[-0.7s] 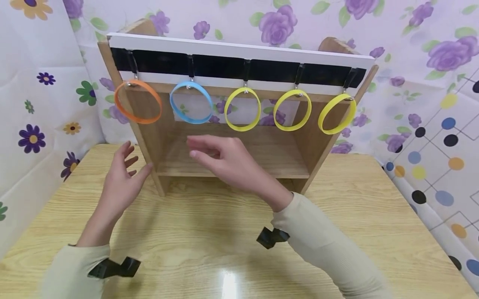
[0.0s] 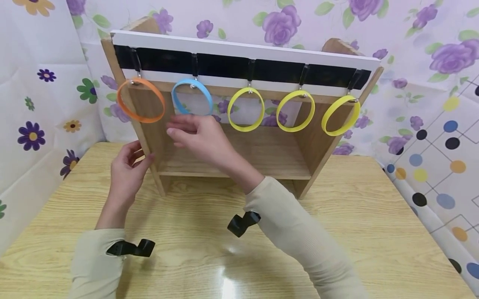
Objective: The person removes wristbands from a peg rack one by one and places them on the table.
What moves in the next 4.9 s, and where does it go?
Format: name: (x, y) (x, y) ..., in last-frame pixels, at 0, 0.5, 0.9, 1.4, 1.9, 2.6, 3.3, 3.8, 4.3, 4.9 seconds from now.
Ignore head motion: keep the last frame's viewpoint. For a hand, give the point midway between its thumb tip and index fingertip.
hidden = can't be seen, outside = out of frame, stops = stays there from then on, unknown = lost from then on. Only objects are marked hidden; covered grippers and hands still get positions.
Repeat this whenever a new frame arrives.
orange wristband: (141, 100) (140, 99) (135, 100) (123, 95) (116, 102) (150, 135) (186, 168) (211, 176) (233, 187) (255, 199)
right hand: (169, 126) (158, 118) (152, 114) (150, 105) (145, 111) (170, 139) (201, 165) (223, 169) (242, 179) (260, 190)

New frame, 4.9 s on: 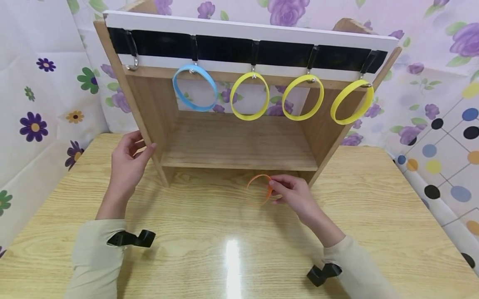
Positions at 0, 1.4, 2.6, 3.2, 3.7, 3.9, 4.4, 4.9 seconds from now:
orange wristband: (259, 190) (272, 208) stops
right hand: (265, 182) (279, 201) (269, 189) (252, 160) (226, 128) (219, 122) (205, 109) (202, 107)

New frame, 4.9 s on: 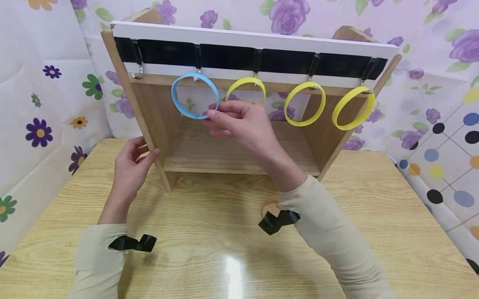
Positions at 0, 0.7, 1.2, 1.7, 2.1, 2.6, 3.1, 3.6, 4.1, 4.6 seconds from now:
blue wristband: (195, 96) (182, 95) (203, 123) (229, 140) (249, 156) (272, 171) (290, 184) (299, 200) (303, 211) (301, 215)
right hand: (206, 113) (202, 106) (219, 125) (245, 139) (262, 151) (281, 162) (293, 175) (303, 189) (307, 200) (305, 205)

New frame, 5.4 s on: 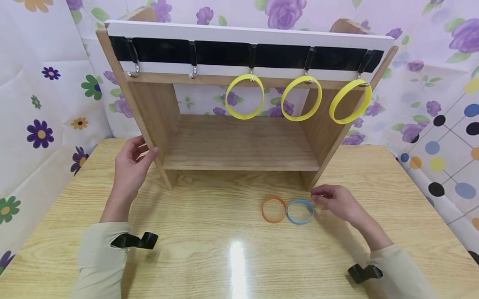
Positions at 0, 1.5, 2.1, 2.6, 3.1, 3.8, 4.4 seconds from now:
yellow wristband: (245, 96) (245, 96) (255, 97) (252, 82) (252, 111) (278, 159) (300, 173)
right hand: (306, 194) (251, 123) (250, 118) (250, 108) (254, 126) (282, 166) (305, 175)

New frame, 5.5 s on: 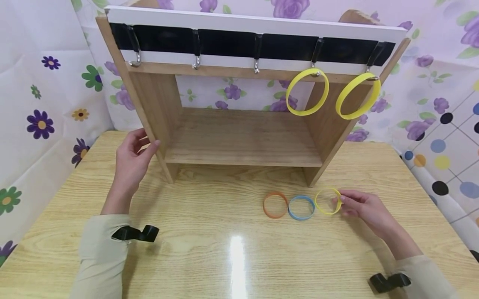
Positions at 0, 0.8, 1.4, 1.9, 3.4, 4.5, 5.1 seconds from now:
yellow wristband: (328, 201) (329, 208) stops
yellow wristband: (308, 92) (308, 92) (308, 92) (308, 92) (308, 92) (310, 82) (297, 103)
right hand: (330, 195) (334, 199) (335, 200) (334, 187) (293, 119) (299, 105) (291, 122)

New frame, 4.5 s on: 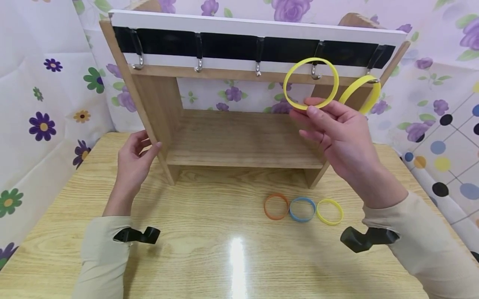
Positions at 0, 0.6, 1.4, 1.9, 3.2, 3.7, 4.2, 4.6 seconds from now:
yellow wristband: (311, 84) (298, 105) (275, 174) (284, 208) (276, 234) stops
right hand: (300, 108) (292, 124) (285, 172) (293, 202) (282, 225) (284, 226) (293, 205) (301, 180)

